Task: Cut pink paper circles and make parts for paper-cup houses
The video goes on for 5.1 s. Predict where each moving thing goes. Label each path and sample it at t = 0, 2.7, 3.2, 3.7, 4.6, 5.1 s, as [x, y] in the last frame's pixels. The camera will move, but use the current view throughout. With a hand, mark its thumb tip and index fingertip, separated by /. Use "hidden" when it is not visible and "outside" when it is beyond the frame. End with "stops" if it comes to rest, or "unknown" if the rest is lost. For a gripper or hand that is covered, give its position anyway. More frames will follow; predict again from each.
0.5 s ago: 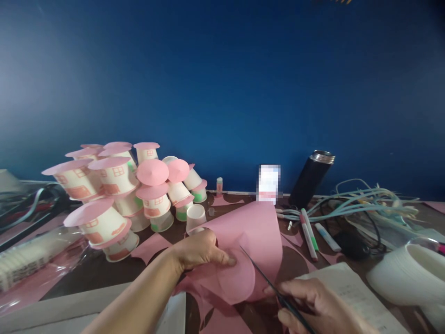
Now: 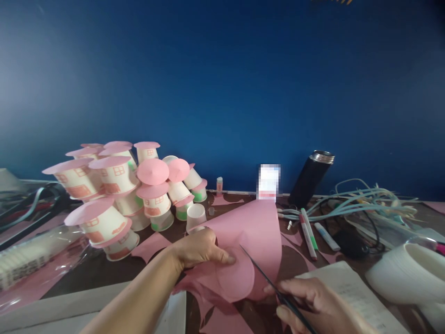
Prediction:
black scissors: [277, 291] hidden [284, 270] stops
large pink paper sheet: [253, 238] [278, 231] stops
pink paper circle: [236, 275] [250, 240] stops
left hand: [237, 263]/[207, 255] [251, 232]/[247, 244] stops

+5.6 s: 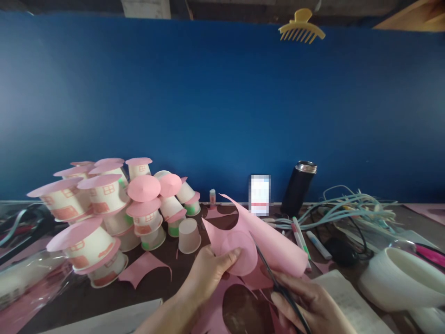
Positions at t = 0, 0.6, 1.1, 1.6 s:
large pink paper sheet: [269, 244] [270, 245] [272, 242] [277, 250]
pink paper circle: [241, 253] [240, 253] [239, 251] [245, 261]
left hand: [242, 246]/[233, 261] [241, 247]/[238, 256] [240, 244]/[238, 248] [249, 252]/[244, 260]

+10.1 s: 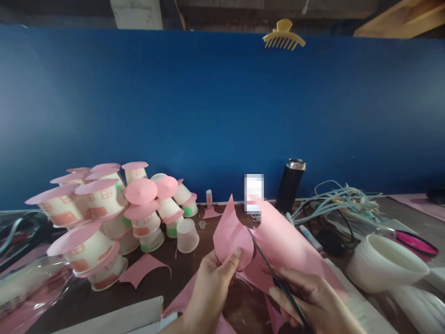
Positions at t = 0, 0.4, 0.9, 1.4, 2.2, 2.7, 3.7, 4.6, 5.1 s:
pink paper circle: [234, 248] [232, 248] [234, 251] [234, 249] [233, 248] [232, 253] [237, 259] stops
left hand: [242, 248]/[236, 266] [241, 247]/[239, 261] [242, 248]/[244, 256] [242, 249]/[242, 262] [236, 245]/[238, 261] [235, 240]/[241, 245] [242, 247]/[243, 255] [239, 247]/[242, 255] [240, 248]/[241, 260]
right hand: [262, 294]/[286, 308] [260, 298]/[275, 308] [262, 294]/[277, 306] [262, 292]/[281, 307] [261, 293]/[268, 303] [259, 301]/[271, 312] [263, 308]/[259, 300] [262, 302]/[264, 306] [263, 294]/[277, 310]

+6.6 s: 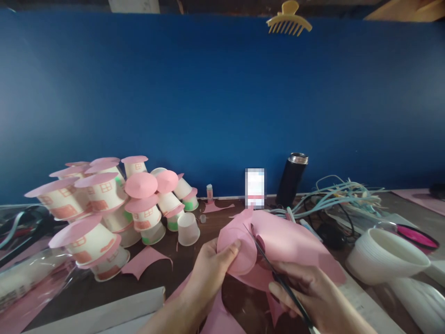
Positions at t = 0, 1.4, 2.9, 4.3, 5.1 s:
pink paper circle: [237, 250] [235, 247] [229, 242] [234, 246] [231, 244]
left hand: [242, 239]/[246, 247] [240, 237]/[243, 244] [232, 231]/[237, 235] [237, 235]/[244, 239] [236, 234]/[241, 236]
right hand: [264, 283]/[279, 301] [264, 279]/[276, 299] [258, 287]/[256, 287] [261, 279]/[253, 276] [261, 279]/[259, 285]

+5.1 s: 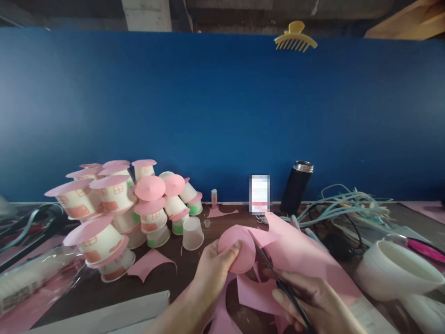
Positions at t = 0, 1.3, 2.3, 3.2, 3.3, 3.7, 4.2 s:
left hand: [242, 240]/[247, 242] [239, 235]/[237, 248] [245, 242]/[246, 245] [244, 242]/[246, 246] [244, 242]/[246, 245] [243, 240]/[243, 245] [247, 244]/[248, 247]
right hand: [268, 286]/[264, 294] [265, 288]/[258, 281] [265, 286]/[255, 278] [268, 285]/[257, 274] stops

